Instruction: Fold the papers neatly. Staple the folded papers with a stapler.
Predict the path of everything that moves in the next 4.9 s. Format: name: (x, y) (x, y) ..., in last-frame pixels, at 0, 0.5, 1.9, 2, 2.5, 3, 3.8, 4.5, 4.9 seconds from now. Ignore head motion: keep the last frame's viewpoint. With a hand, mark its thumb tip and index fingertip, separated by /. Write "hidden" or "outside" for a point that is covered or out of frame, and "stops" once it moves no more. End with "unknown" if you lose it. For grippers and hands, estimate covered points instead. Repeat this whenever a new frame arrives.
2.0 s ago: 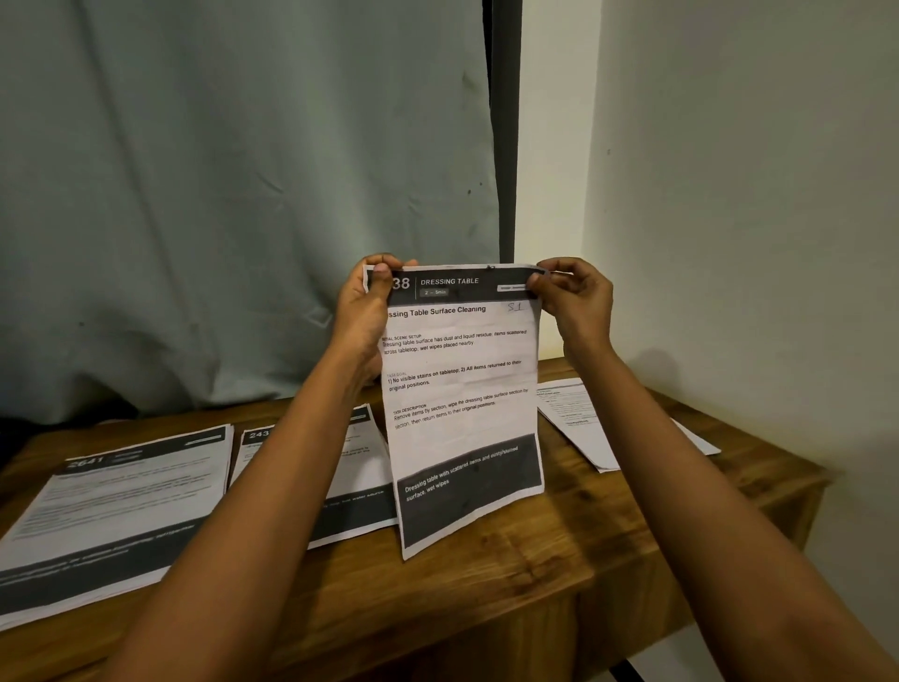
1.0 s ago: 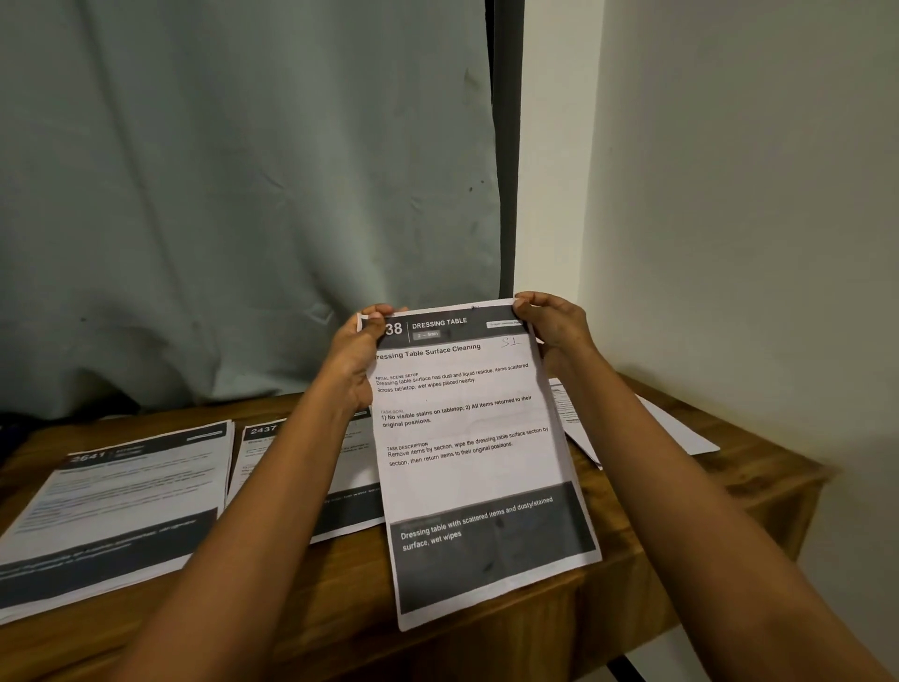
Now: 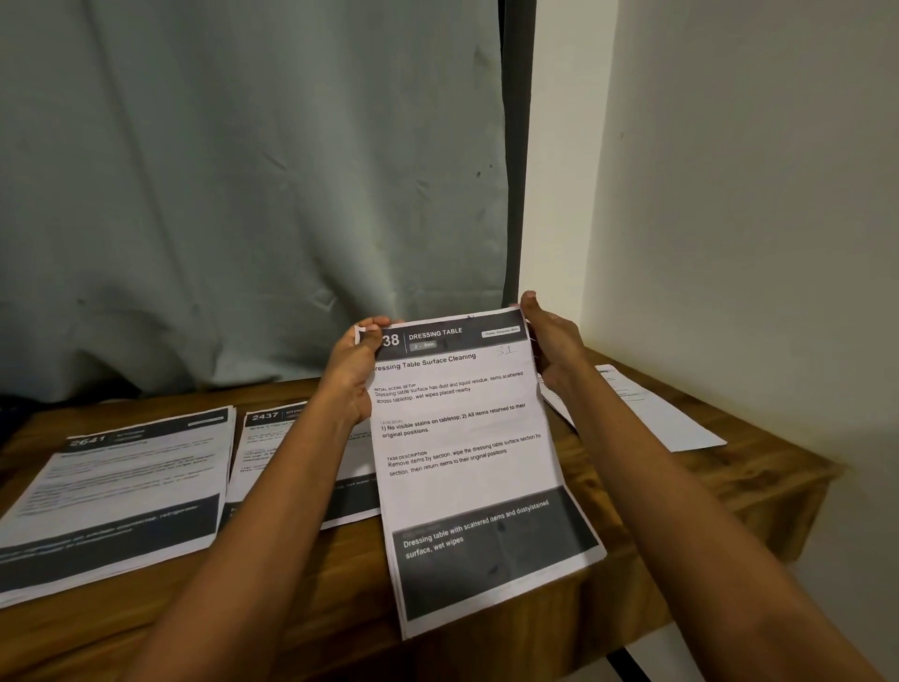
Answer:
paper stack headed 3638: (471, 457) (458, 435) (464, 378) (468, 389) (484, 420) (481, 424) (458, 425) stops
left hand: (377, 325)/(387, 325) (364, 315)/(371, 310) (437, 391)/(433, 393) (437, 399)/(428, 405) (489, 460)/(455, 435) (497, 469)/(461, 449) (266, 451)/(231, 427) outside outside
right hand: (523, 294)/(510, 319) (529, 328)/(496, 343) (549, 397)/(546, 393) (549, 402)/(548, 402) (550, 420)/(555, 417) (550, 420)/(559, 413) (315, 411)/(321, 398) outside outside

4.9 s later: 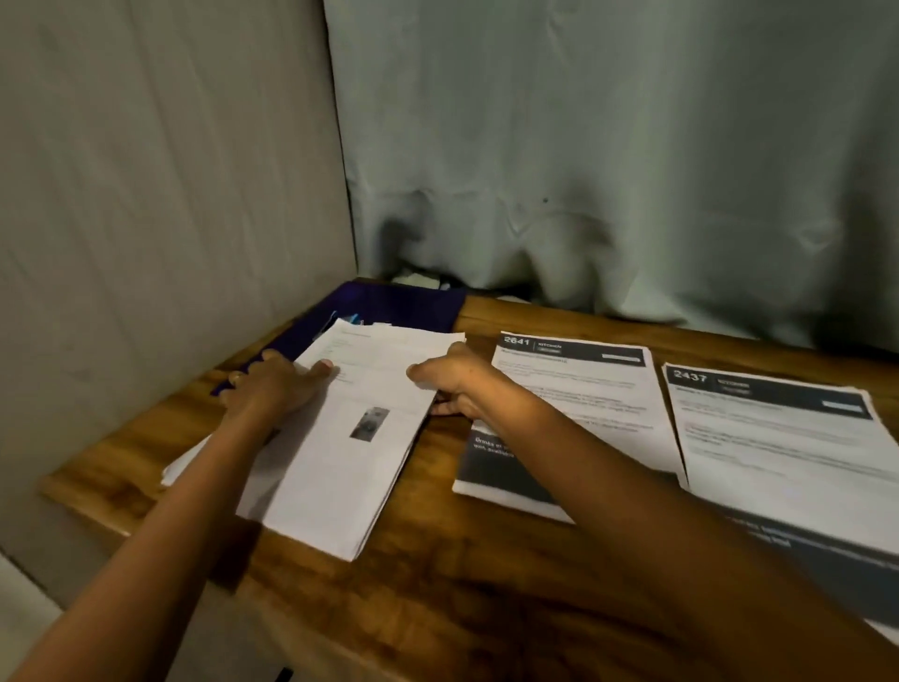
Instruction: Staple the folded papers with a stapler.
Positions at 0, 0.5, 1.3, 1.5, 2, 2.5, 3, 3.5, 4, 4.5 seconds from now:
paper stack with QR code: (337, 426) (350, 416) (339, 236) (337, 228) (377, 298) (341, 337) (332, 399) (340, 390) (342, 408) (343, 417)
left hand: (327, 361)/(262, 357) (318, 358)/(304, 369) (261, 204)/(246, 203) (246, 202)/(249, 201) (280, 223)/(283, 233) (273, 235)/(287, 222) (283, 292)/(302, 288) (298, 288)/(317, 295) (289, 297)/(310, 309) (275, 293)/(312, 323)
right hand: (409, 376)/(417, 362) (408, 369)/(409, 354) (401, 208)/(405, 202) (405, 189)/(408, 179) (429, 221)/(433, 229) (406, 285)/(411, 287) (401, 335)/(414, 346) (376, 296)/(378, 270) (390, 297)/(393, 313) (377, 318)/(375, 324)

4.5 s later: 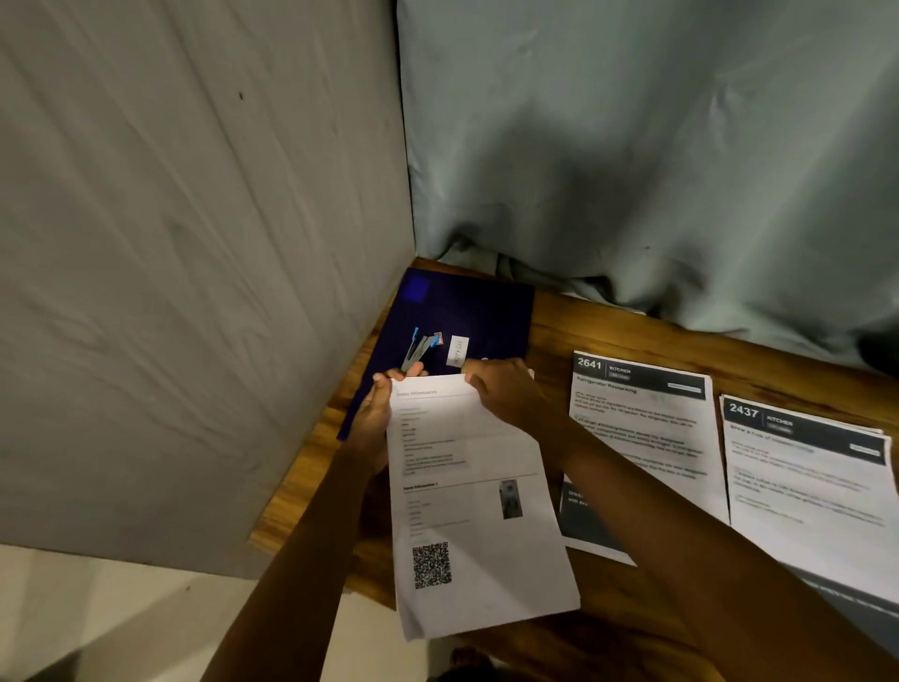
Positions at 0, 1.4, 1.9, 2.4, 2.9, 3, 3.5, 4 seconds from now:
small blue and silver stapler: (420, 350) (420, 343) (431, 333) (458, 319) (441, 326) (446, 331) (441, 332) (426, 352)
left hand: (391, 373)/(419, 381) (396, 390)/(398, 385) stops
right hand: (477, 376)/(470, 370) (402, 357)/(401, 354) (444, 349)/(450, 325) (471, 297)/(453, 302) (451, 321)/(435, 309) (455, 320)/(438, 311) (436, 336)/(424, 321) (421, 362)/(417, 345)

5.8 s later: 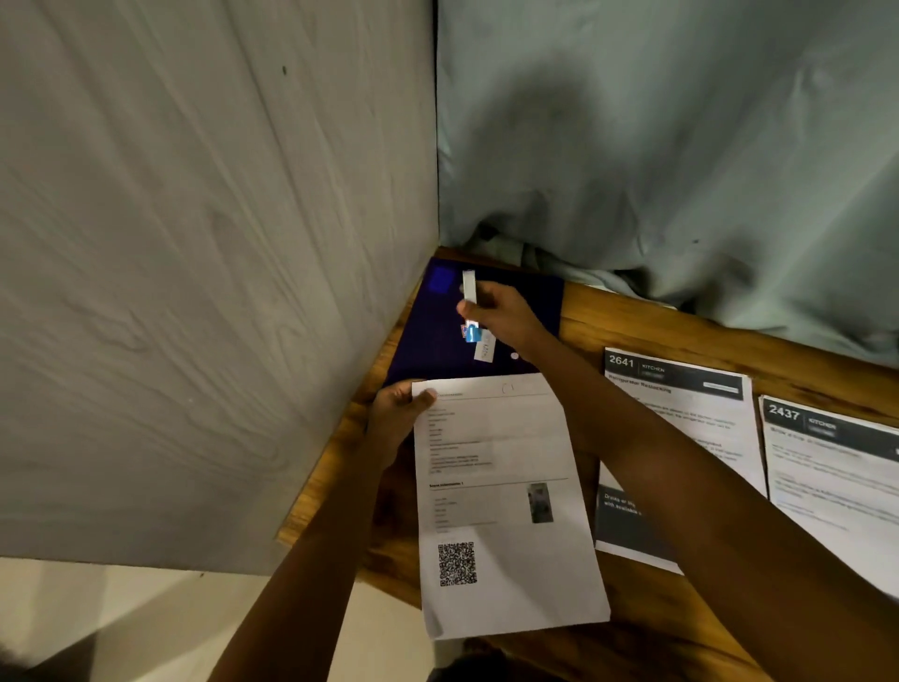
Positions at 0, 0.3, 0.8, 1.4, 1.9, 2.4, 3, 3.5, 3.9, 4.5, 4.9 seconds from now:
paper stack with QR code: (500, 492) (465, 484) (463, 479) (461, 477) (453, 476) stops
small blue and silver stapler: (471, 307) (508, 321) (562, 366) (581, 410) (596, 418) stops
paper stack headed 2641: (681, 451) (681, 451) (681, 451) (681, 451) (681, 451) (681, 451) (685, 468) (791, 386) (781, 443) (802, 421) (782, 436)
left hand: (434, 393)/(432, 396) (424, 373)/(418, 376) (448, 381)/(432, 363) (517, 427)/(503, 395) (626, 463)/(614, 430) (644, 493)/(590, 454) (626, 490)/(595, 468) (721, 409)/(692, 375) (743, 377)/(734, 357) (762, 370)/(707, 335) (724, 371)/(734, 364)
right hand: (464, 305)/(464, 291) (498, 333)/(503, 314) (544, 370)/(562, 370) (565, 409)/(593, 399) (727, 462)/(752, 454) (724, 468)/(761, 466) (740, 462)/(740, 466) (865, 432)/(864, 409) (877, 438)/(879, 410) (888, 426)/outside outside/(890, 402)

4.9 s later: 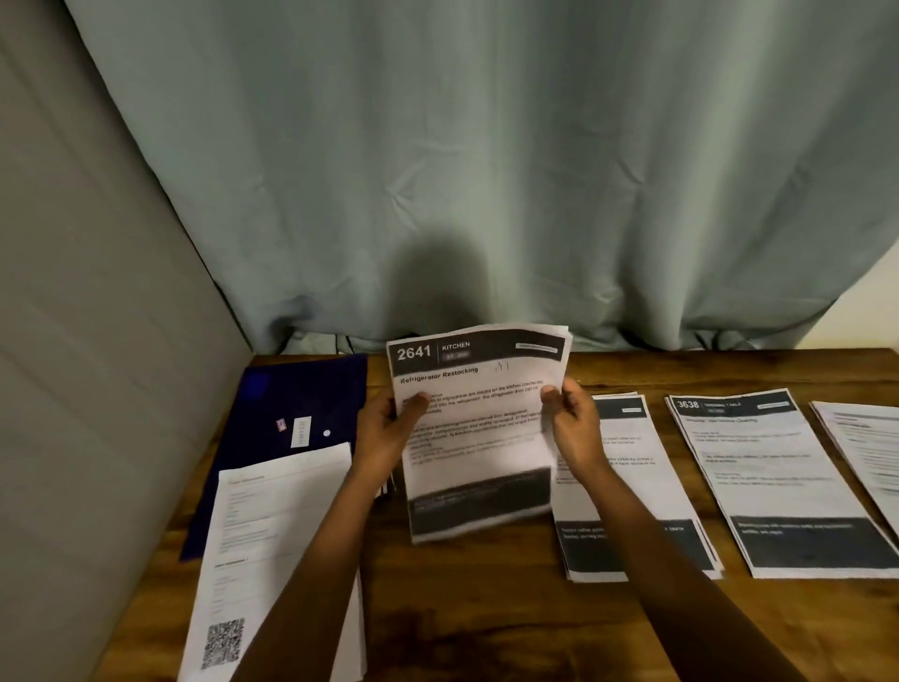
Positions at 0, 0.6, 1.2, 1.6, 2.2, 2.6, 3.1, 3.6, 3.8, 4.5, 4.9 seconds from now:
small blue and silver stapler: (380, 463) (380, 463) (380, 463) (380, 463) (380, 463) (380, 463) (416, 446) (434, 408) (437, 414) (426, 415) (414, 434)
paper stack headed 2641: (478, 429) (467, 522) (467, 552) (472, 555) (471, 564) (479, 576) (481, 569) stops
left hand: (421, 396)/(425, 389) (407, 404)/(418, 398) (391, 451)/(405, 443) (396, 449)/(406, 449) (384, 469)/(398, 467) (387, 485)/(397, 489) (387, 481)/(399, 485) (390, 473)/(400, 474) stops
right hand: (545, 386)/(536, 382) (524, 465)/(516, 465) (506, 445)/(508, 431) (456, 447)/(448, 437) (446, 465)/(439, 467) (395, 455)/(380, 444) (430, 441)/(423, 431) (443, 400)/(438, 398) (450, 404)/(436, 401) (426, 417)/(414, 403) (416, 437)/(410, 419)

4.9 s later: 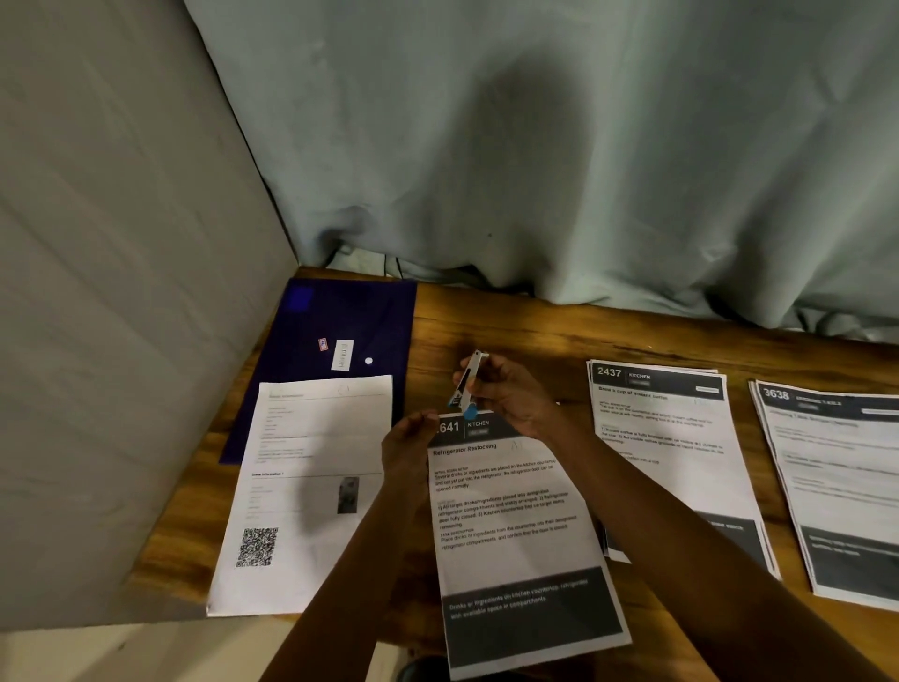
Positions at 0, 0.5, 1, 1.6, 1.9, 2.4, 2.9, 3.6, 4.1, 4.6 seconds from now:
small blue and silver stapler: (468, 384) (460, 391) (457, 398) (460, 397) (470, 366) (532, 366) (527, 372) (542, 378) stops
paper stack headed 2641: (518, 526) (518, 524) (517, 523) (516, 522) (512, 522) (501, 511) (499, 507) (490, 507) stops
left hand: (440, 418)/(437, 420) (441, 417)/(439, 417) (442, 414)/(442, 415) (457, 426)/(451, 432) (452, 427)/(445, 427) (451, 415)/(434, 383) (518, 486)/(499, 420) (518, 488)/(495, 428) (635, 481)/(610, 436) (638, 474)/(595, 436)
right hand: (467, 386)/(461, 364) (447, 388)/(448, 371) (450, 397)/(449, 384) (449, 396)/(452, 384) (465, 363)/(465, 348) (525, 380)/(531, 364) (523, 380)/(526, 358) (532, 482)/(546, 449) (733, 464)/(755, 454) (714, 482)/(741, 476)

